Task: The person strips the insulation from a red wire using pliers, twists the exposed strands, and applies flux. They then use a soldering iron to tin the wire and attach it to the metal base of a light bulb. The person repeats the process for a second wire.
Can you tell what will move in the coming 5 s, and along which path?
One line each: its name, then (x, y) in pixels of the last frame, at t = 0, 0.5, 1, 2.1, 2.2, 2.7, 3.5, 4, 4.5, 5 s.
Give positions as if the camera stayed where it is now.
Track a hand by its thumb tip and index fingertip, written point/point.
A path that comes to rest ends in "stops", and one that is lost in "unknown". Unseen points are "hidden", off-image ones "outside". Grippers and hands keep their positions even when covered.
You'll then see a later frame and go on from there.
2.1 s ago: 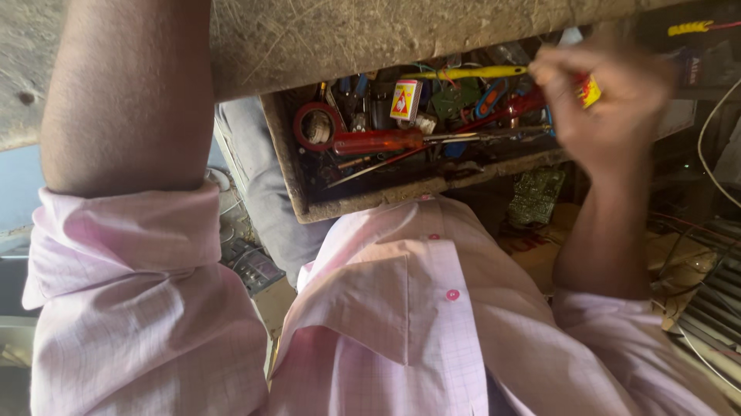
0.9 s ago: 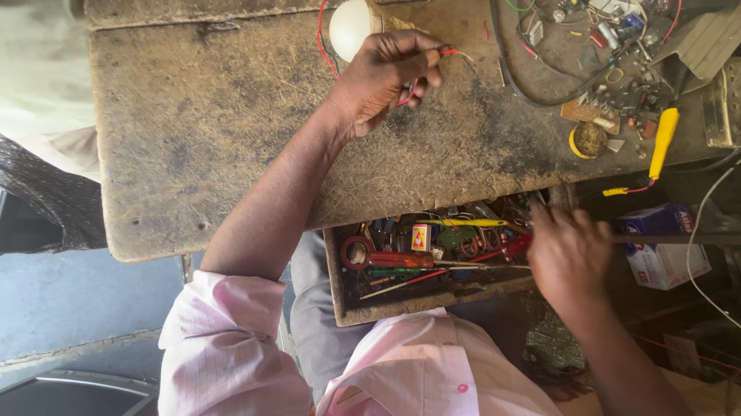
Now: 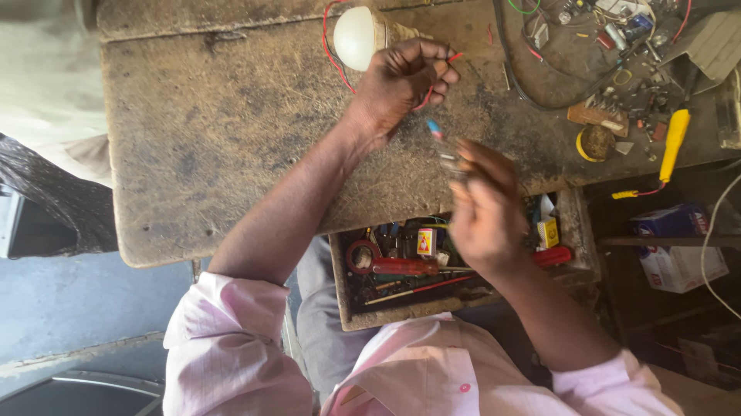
pliers with blue and red handles: (449, 156) (463, 127) (477, 92) (473, 91) (473, 92) (479, 81) (467, 81) stops
red and black wire pair: (431, 90) (437, 91) (438, 85) (435, 90) (434, 91) (350, 93) (345, 88) stops
right hand: (454, 181)/(466, 174) (451, 124)/(463, 100) (468, 100)/(487, 74) (465, 101)/(480, 87) (466, 100)/(479, 91) (473, 93)/(492, 68) (468, 104)/(482, 70) (470, 110)/(482, 75) (469, 109)/(478, 87) (458, 98)/(478, 70)

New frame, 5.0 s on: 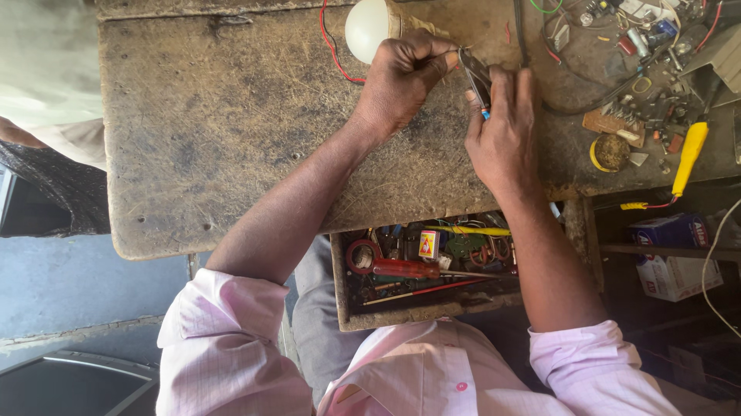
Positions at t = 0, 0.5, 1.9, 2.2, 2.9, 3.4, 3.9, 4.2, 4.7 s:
pliers with blue and red handles: (477, 81) (486, 76) (479, 82) (479, 81) (474, 87) (512, 76) (522, 84) (506, 84) (524, 75)
left hand: (454, 62)/(462, 57) (454, 56)/(461, 52) (459, 69)/(462, 62) (465, 78)/(458, 64) (475, 93)/(441, 70) (471, 76)/(436, 83) (444, 39)/(462, 40) (446, 40)/(463, 39) (459, 56)/(466, 42)
right hand: (470, 97)/(492, 70) (479, 93)/(496, 72) (485, 110)/(493, 90) (484, 109)/(492, 92) (480, 109)/(487, 96) (496, 87)/(500, 87) (515, 80)/(508, 86) (482, 97)/(495, 85) (496, 86)/(509, 82)

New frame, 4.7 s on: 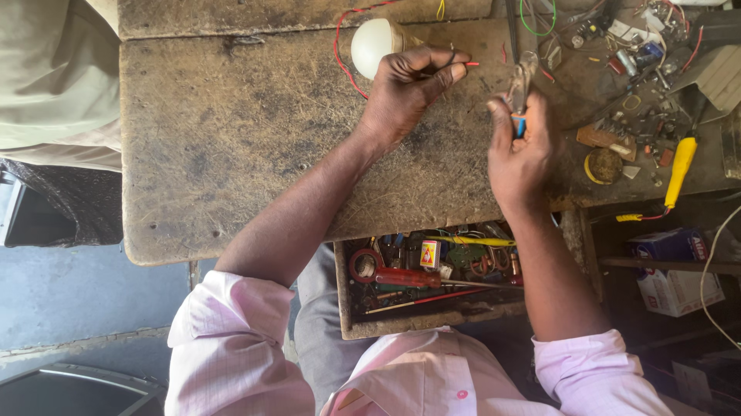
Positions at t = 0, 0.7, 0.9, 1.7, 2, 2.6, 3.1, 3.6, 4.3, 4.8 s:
pliers with blue and red handles: (520, 92) (489, 90) (486, 90) (482, 91) (481, 92) (476, 88) (475, 95) (481, 97) (515, 85) (528, 88)
red and black wire pair: (357, 88) (438, 91) (441, 94) (440, 99) (440, 101) (364, 103) (359, 96) (362, 93) (361, 92) (359, 84)
left hand: (458, 74)/(464, 61) (452, 65)/(464, 58) (454, 68)/(464, 60) (458, 72)/(470, 67) (456, 74)/(467, 70) (462, 80)/(462, 68) (474, 94)/(440, 89) (478, 95)/(429, 97) (454, 69)/(455, 74) (456, 65)/(465, 62)
right hand: (493, 102)/(505, 99) (492, 119)/(506, 72) (491, 120)/(504, 72) (489, 121)/(496, 93) (488, 118)/(495, 97) (486, 114)/(493, 92) (478, 113)/(486, 100) (476, 104)/(481, 93) (503, 100)/(511, 92) (517, 94)/(514, 89)

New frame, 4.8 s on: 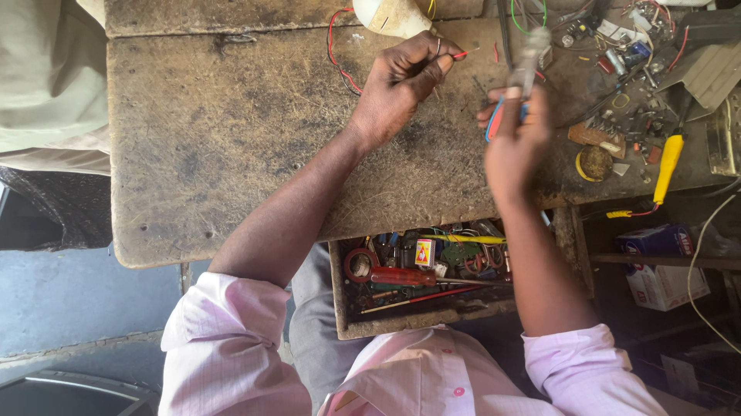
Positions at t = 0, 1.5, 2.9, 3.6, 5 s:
pliers with blue and red handles: (520, 87) (484, 93) (479, 92) (479, 91) (500, 95)
right hand: (509, 92)/(506, 88) (476, 100)/(486, 71) (473, 97)/(481, 91) (471, 100)/(479, 79) (485, 99)/(495, 87)

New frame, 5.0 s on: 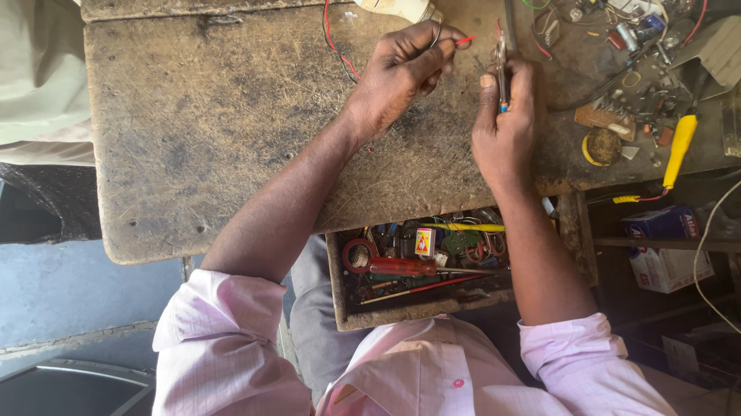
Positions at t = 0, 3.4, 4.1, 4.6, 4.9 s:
pliers with blue and red handles: (502, 75) (446, 108) stops
red and black wire pair: (350, 67) outside outside outside outside
yellow and green wires: hidden outside (387, 50) (398, 48) (406, 54)
left hand: (450, 50)/(464, 47) outside outside outside outside
right hand: (488, 80)/(498, 67) outside (422, 9)/outside outside (416, 29)/(411, 4)

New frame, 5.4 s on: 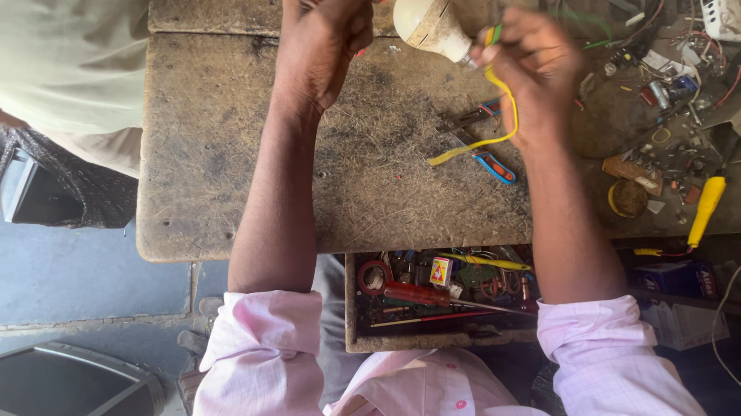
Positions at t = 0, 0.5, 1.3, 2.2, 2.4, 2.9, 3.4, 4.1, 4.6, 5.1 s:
red and black wire pair: (361, 51) (391, 38) (440, 15) (451, 49) (455, 52) hidden hidden (454, 75) (467, 82) (468, 85)
round yellow flux tin: (628, 198) (628, 198) (628, 198) (628, 198) (628, 198) (628, 198) (628, 198) (640, 189) (504, 95) (497, 100)
yellow and green wires: (505, 90) (526, 81) (469, 107) stops
left hand: outside/(358, 11) outside/(378, 14) (422, 45)/(438, 27) (444, 62)/(453, 54) (445, 62)/(451, 58) (418, 75)/(433, 62) (409, 77)/(430, 71) (448, 89)/(453, 82) (465, 92)/(464, 95) (464, 92)/(459, 94)
right hand: (491, 53)/(503, 22) (556, 5)/outside (488, 44)/(501, 8) (460, 66)/(468, 59) (464, 65)/(475, 54) (507, 52)/(518, 68) (587, 178)/(654, 177) (601, 196)/(667, 188) (480, 118)/(524, 77) (473, 121)/(519, 83)

